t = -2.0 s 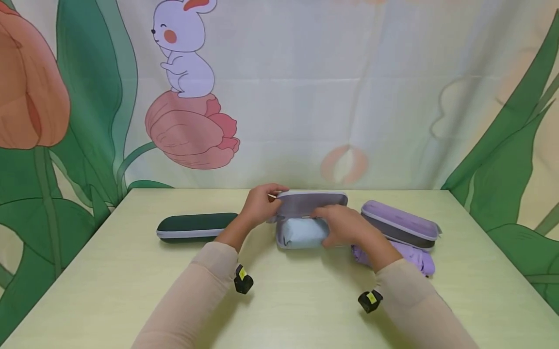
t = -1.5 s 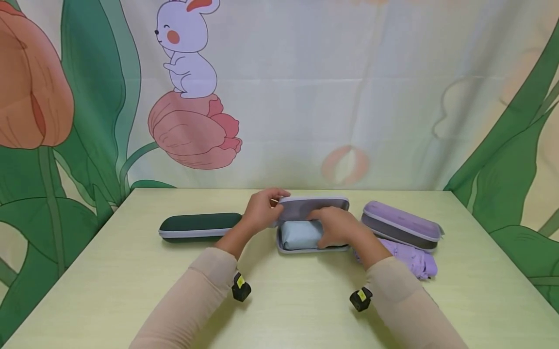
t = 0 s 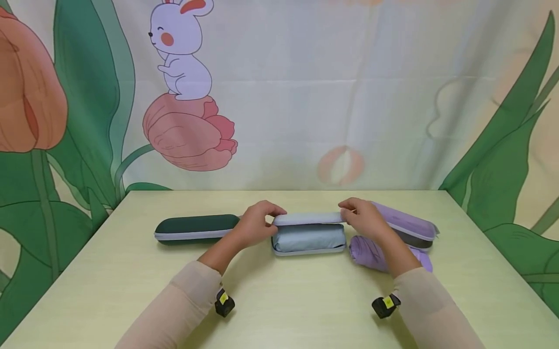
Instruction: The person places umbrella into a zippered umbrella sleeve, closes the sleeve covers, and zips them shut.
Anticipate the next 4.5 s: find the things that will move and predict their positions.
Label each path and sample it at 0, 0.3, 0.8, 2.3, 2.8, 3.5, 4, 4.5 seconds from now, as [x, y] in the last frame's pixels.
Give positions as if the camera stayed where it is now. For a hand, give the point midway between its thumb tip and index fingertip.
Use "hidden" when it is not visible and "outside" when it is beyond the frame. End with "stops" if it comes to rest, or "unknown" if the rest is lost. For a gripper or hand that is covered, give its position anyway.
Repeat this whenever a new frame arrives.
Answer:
pale blue zippered case: [308, 233] [308, 232] [308, 230] [306, 239] [305, 240] [305, 240] [300, 232] [293, 230]
left hand: [275, 215] [275, 212] [273, 209] [269, 232] [273, 236] [273, 225] [276, 212] [272, 200]
right hand: [328, 205] [332, 212] [327, 211] [320, 225] [320, 230] [319, 240] [319, 234] [297, 232]

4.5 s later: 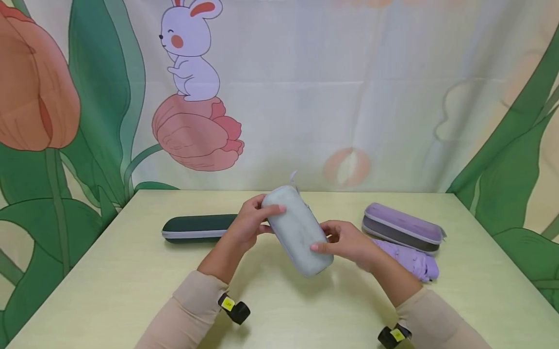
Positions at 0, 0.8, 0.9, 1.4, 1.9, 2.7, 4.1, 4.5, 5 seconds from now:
pale blue zippered case: [298, 231] [303, 212] [301, 212] [297, 217] [299, 223] [284, 212] [273, 211] [277, 213] [283, 217]
left hand: [277, 201] [287, 211] [286, 213] [283, 218] [283, 222] [272, 214] [268, 212] [259, 201] [248, 201]
right hand: [302, 232] [302, 220] [301, 220] [311, 204] [309, 207] [303, 219] [297, 237] [305, 234] [319, 228]

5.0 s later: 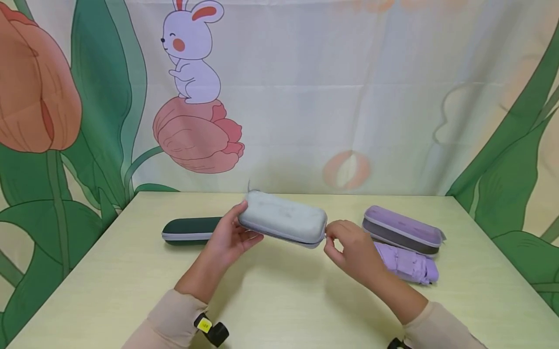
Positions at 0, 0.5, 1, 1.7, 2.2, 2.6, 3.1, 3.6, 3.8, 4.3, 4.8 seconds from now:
pale blue zippered case: [283, 219] [286, 221] [286, 220] [293, 221] [306, 218] [310, 219] [309, 238] [301, 249] [300, 248] [298, 243] [290, 233]
left hand: [248, 204] [253, 206] [251, 207] [258, 214] [264, 211] [278, 220] [284, 221] [280, 213] [279, 212] [274, 210] [265, 206]
right hand: [319, 231] [326, 225] [324, 228] [317, 231] [316, 226] [323, 220] [320, 222] [311, 228] [311, 228] [313, 232] [314, 235]

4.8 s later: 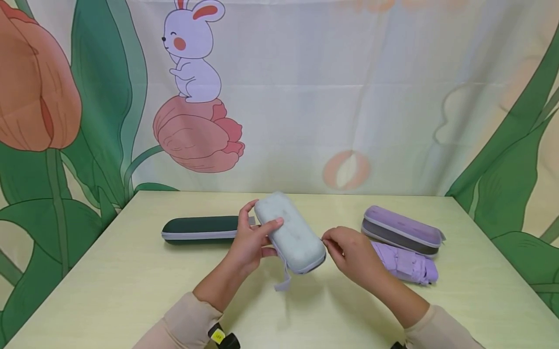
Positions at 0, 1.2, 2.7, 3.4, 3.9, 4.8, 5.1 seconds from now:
left hand: [265, 206] [254, 208] [258, 215] [263, 219] [262, 228] [302, 231] [318, 226]
right hand: [314, 235] [316, 239] [318, 240] [331, 231] [336, 233] [362, 246] [367, 249]

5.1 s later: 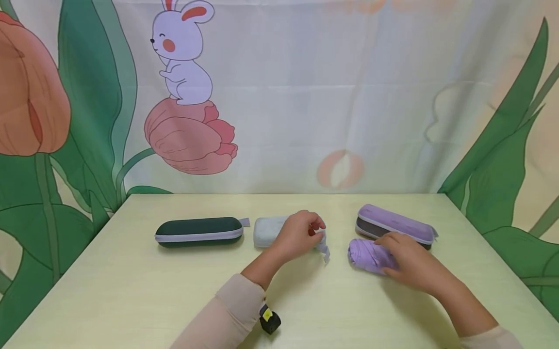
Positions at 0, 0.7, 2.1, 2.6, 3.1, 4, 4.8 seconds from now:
purple zippered case: [396, 228] [396, 229] [395, 238] [392, 239] [390, 243] [392, 244] [393, 253]
purple folded umbrella: [388, 259] [385, 259] [390, 276] [396, 259] [388, 252] [390, 255] [392, 259]
left hand: [312, 226] [347, 211] [359, 216] [357, 214] [356, 213] [356, 213] [359, 240]
right hand: [361, 248] [357, 247] [364, 262] [371, 250] [363, 242] [378, 233] [397, 231]

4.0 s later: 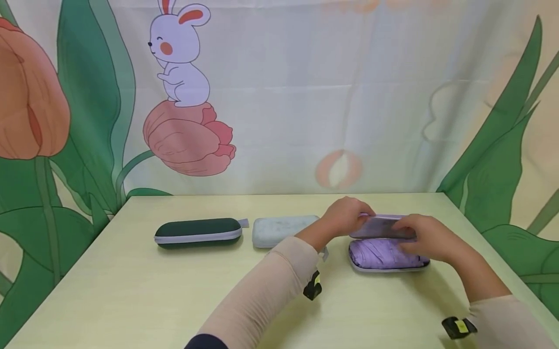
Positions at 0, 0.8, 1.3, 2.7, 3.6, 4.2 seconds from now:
purple zippered case: [390, 242] [391, 251] [390, 254] [391, 253] [363, 247] [353, 241]
left hand: [355, 212] [358, 239] [352, 255] [356, 242] [334, 225] [334, 203]
right hand: [377, 232] [396, 230] [394, 243] [401, 221] [364, 245] [351, 248]

